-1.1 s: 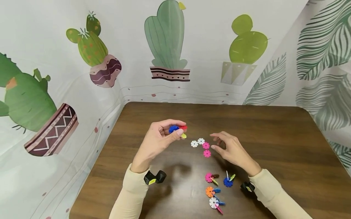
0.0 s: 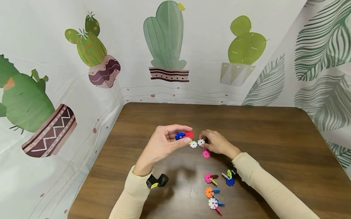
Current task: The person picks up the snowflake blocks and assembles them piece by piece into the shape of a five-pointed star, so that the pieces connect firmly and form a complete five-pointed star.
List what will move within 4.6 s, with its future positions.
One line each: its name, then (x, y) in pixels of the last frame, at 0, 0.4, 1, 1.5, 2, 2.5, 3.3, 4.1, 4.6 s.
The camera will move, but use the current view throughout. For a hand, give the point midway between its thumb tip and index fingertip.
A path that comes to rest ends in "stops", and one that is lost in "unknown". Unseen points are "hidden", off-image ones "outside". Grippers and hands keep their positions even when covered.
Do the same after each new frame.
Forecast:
blue, red and yellow snowflake cluster: (185, 136) (185, 137) (188, 139) (194, 145) (199, 150) (199, 149) (195, 140) (185, 133) (187, 134)
white snowflake block: (201, 142) (202, 142) (212, 141) (214, 145) (213, 150) (213, 151) (207, 140) (198, 136) (199, 138)
left hand: (192, 137) (192, 137) (196, 140) (202, 147) (206, 151) (208, 151) (204, 141) (196, 135) (198, 135)
right hand: (202, 143) (202, 144) (212, 145) (214, 150) (212, 155) (211, 155) (210, 143) (219, 134) (218, 135)

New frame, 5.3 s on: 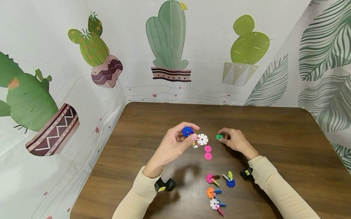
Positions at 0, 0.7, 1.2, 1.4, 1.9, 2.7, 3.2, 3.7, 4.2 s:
blue, red and yellow snowflake cluster: (190, 133) (190, 134) (191, 135) (192, 135) (193, 135) (200, 139) (201, 143) stops
white snowflake block: (202, 139) (202, 140) (204, 141) (204, 142) (205, 143) (211, 149) (212, 151) (213, 152) (212, 149)
blue, white and yellow snowflake cluster: (230, 180) (230, 180) (230, 182) (230, 181) (230, 172) (230, 156) (228, 158) (229, 158) (227, 153)
left hand: (200, 134) (199, 134) (201, 136) (202, 137) (202, 138) (209, 144) (211, 148) stops
right hand: (220, 137) (223, 140) (229, 174) (229, 179) (230, 170) (230, 152) (225, 152) (226, 150) (223, 152)

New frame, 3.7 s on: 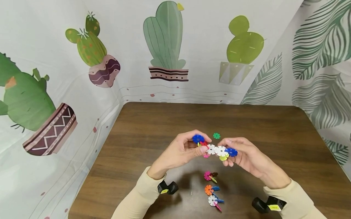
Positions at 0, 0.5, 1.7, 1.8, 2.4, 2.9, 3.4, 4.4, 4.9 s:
blue, red and yellow snowflake cluster: (200, 141) (198, 140) (197, 141) (197, 141) (195, 140) (199, 155) (195, 153) (183, 148) (182, 146)
blue, white and yellow snowflake cluster: (226, 153) (224, 148) (222, 148) (222, 148) (221, 144) (210, 152) (205, 150) (184, 134) (183, 131)
left hand: (210, 147) (208, 146) (209, 147) (210, 148) (208, 144) (213, 148) (213, 148) (192, 137) (190, 134)
right hand: (224, 147) (221, 149) (220, 150) (219, 151) (219, 146) (211, 151) (208, 151) (220, 131) (217, 134)

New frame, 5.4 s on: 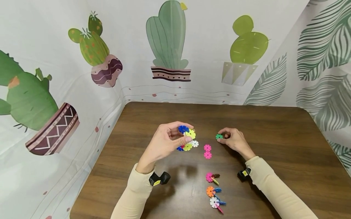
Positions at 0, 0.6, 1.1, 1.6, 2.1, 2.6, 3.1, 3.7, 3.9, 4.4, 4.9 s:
blue, red and yellow snowflake cluster: (184, 147) (187, 148) (191, 151) (194, 154) (195, 156) (198, 157) (201, 158) (202, 157) (207, 161) (206, 161) (194, 151)
blue, white and yellow snowflake cluster: (187, 132) (189, 132) (194, 137) (196, 139) (197, 140) (200, 141) (202, 141) (199, 138) (198, 144) (195, 144) (181, 134)
green snowflake block: (219, 137) (218, 137) (218, 139) (211, 146) (211, 146) (213, 145) (216, 143) (213, 139) (211, 143) (208, 142) (195, 131)
left hand: (193, 135) (196, 136) (200, 140) (203, 142) (205, 144) (207, 145) (210, 144) (208, 142) (212, 143) (209, 142) (195, 131)
right hand: (219, 137) (218, 138) (218, 141) (211, 148) (211, 149) (214, 149) (215, 148) (212, 143) (211, 141) (217, 139) (222, 155)

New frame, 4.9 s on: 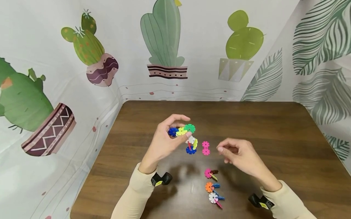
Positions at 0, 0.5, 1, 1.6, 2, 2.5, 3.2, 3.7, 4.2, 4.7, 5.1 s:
blue, red and yellow snowflake cluster: (191, 148) (189, 147) (190, 148) (191, 149) (194, 152) (199, 159) (201, 160) (201, 161) (200, 162) (200, 164) (201, 165)
blue, white and yellow snowflake cluster: (178, 132) (176, 131) (177, 131) (178, 133) (183, 135) (191, 143) (192, 145) (193, 145) stops
green snowflake block: (190, 128) (187, 127) (188, 128) (190, 130) (195, 134) (203, 144) (205, 146) stops
pink, yellow and brown snowflake cluster: (211, 174) (211, 174) (210, 175) (211, 161) (216, 150) (220, 148) (222, 143) (219, 140) (217, 138) (221, 142) (221, 143)
left hand: (191, 128) (188, 127) (190, 128) (192, 130) (196, 134) (206, 145) (207, 147) (209, 147) (208, 148) (206, 151) (206, 152)
right hand: (219, 152) (214, 171) (215, 177) (215, 162) (219, 149) (222, 147) (221, 144) (221, 140) (220, 139) (221, 147) (221, 149)

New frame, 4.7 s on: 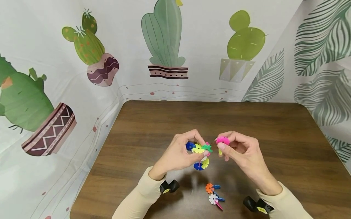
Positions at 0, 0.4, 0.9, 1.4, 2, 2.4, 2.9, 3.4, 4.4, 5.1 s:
blue, red and yellow snowflake cluster: (200, 165) (201, 166) (204, 166) (202, 162) (212, 162) (220, 163) (207, 148) (203, 146) (205, 148) (209, 154)
blue, white and yellow snowflake cluster: (195, 148) (195, 149) (196, 148) (194, 144) (203, 158) (202, 160) (188, 148) (182, 146) (184, 148) (188, 152)
green snowflake block: (207, 148) (207, 149) (207, 147) (205, 142) (201, 142) (198, 142) (194, 142) (187, 140) (189, 142) (195, 146)
pink, yellow and brown snowflake cluster: (222, 144) (222, 144) (221, 143) (218, 138) (205, 146) (205, 146) (189, 134) (183, 131) (185, 132) (191, 137)
pink snowflake block: (207, 153) (207, 153) (207, 153) (207, 153) (207, 153) (207, 153) (207, 153) (206, 154) (215, 145) (212, 142)
left hand: (206, 152) (207, 153) (208, 151) (207, 145) (210, 146) (209, 151) (194, 138) (186, 133) (189, 135) (195, 139)
right hand: (222, 148) (221, 150) (220, 148) (217, 142) (211, 149) (212, 152) (216, 141) (206, 151) (215, 147) (215, 144)

